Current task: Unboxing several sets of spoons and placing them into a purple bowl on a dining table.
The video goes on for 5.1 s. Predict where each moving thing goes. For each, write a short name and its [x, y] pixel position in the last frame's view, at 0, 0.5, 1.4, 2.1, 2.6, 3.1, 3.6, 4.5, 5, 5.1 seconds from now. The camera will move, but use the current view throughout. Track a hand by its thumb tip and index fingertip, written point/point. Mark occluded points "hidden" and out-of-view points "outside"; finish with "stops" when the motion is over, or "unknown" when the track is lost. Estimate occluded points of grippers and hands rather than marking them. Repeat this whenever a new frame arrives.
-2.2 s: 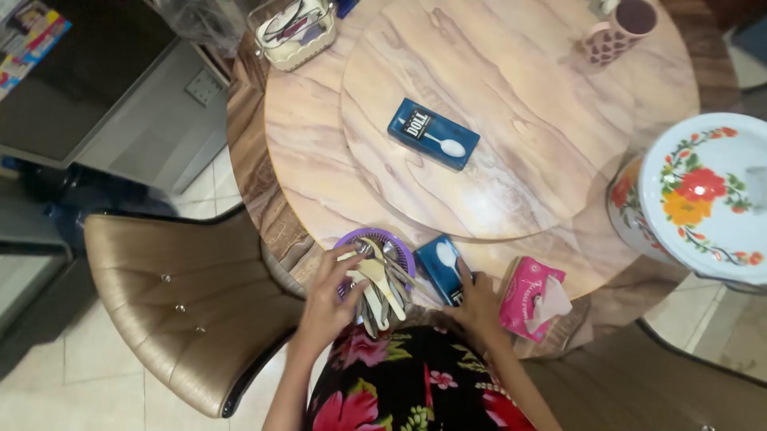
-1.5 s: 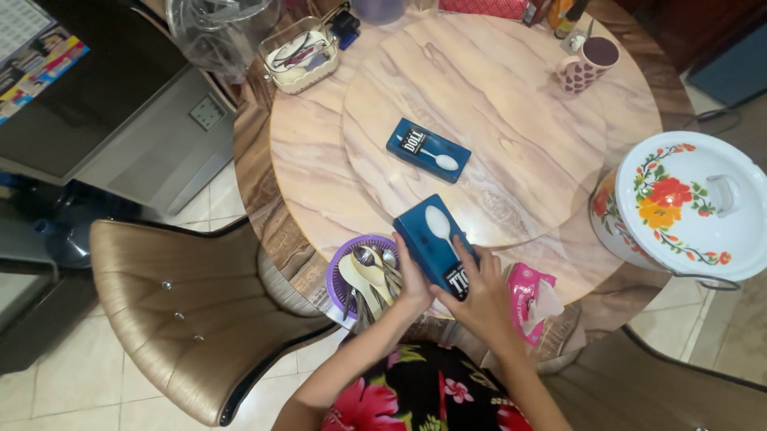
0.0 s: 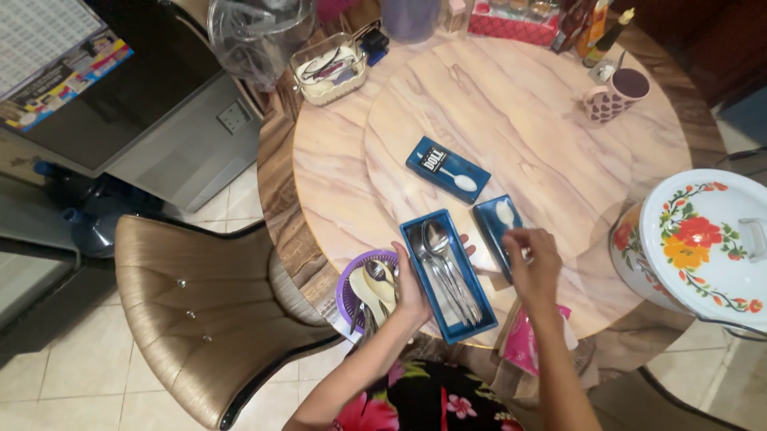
blue spoon box tray: [447, 275] [467, 295] [471, 291] [469, 288] stops
bunch of steel spoons: [446, 271] [465, 281] [470, 285] [466, 275] [467, 275] [465, 275] [466, 271] [465, 272] [462, 281] [461, 280]
left hand: [392, 242]/[444, 229] [428, 254]/[463, 256] [429, 261]/[459, 254] [432, 260]/[462, 257] [429, 260]/[461, 252] [428, 258]/[455, 249] [433, 256]/[465, 259] [426, 255]/[453, 244] [425, 256]/[453, 248] [424, 256]/[457, 253]
right hand: [499, 237]/[505, 236] [472, 285]/[481, 289] [512, 277]/[505, 280] [478, 293]/[480, 270] [475, 286]/[471, 274] [476, 294]/[471, 285] [465, 298]/[474, 293] [471, 284]/[477, 285] [463, 291]/[464, 295] [462, 286]/[461, 287]

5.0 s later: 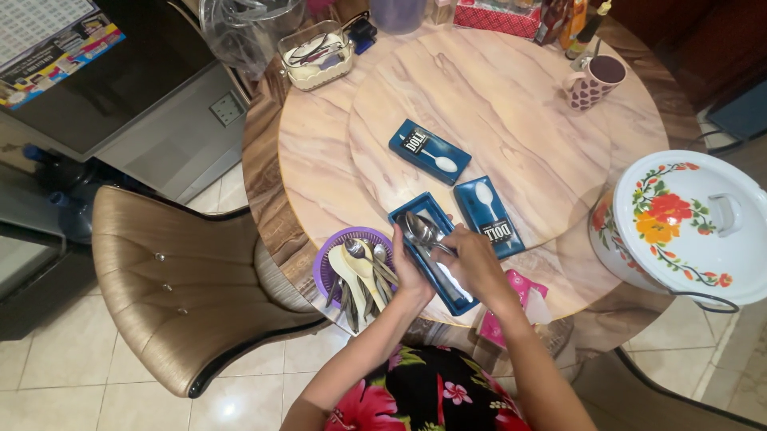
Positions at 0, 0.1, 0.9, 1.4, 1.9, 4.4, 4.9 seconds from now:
bunch of steel spoons: [433, 245] [432, 245] [424, 243] [425, 239] [415, 241] hidden hidden
left hand: [397, 222]/[427, 218] [396, 221]/[430, 222] [403, 225]/[419, 224] [395, 222]/[418, 222] [380, 223]/[415, 224] unknown
right hand: [434, 255]/[435, 260] [433, 251]/[432, 252] [432, 259]/[435, 227] [439, 248]/[432, 221] [421, 256]/[421, 242] unknown

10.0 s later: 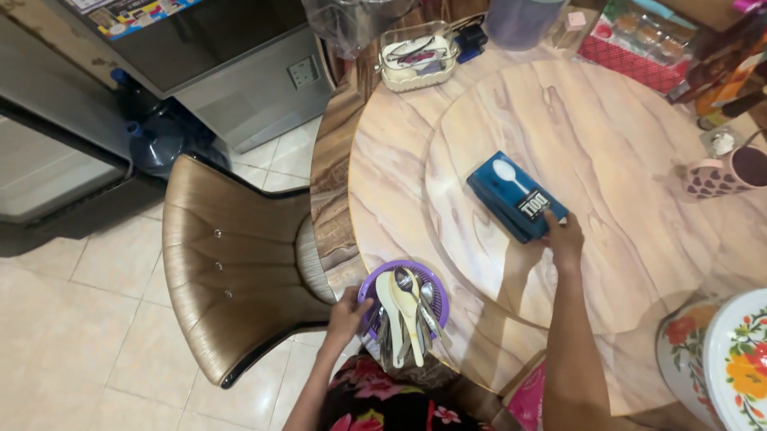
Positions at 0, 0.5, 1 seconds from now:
purple basket bowl of utensils: [404, 303] [412, 295] [422, 289]
left hand: [375, 297]/[367, 290] [380, 284]/[376, 277] [399, 297]/[395, 274]
right hand: [541, 208]/[559, 207] [475, 287]/[477, 281] [424, 317]/[433, 298]

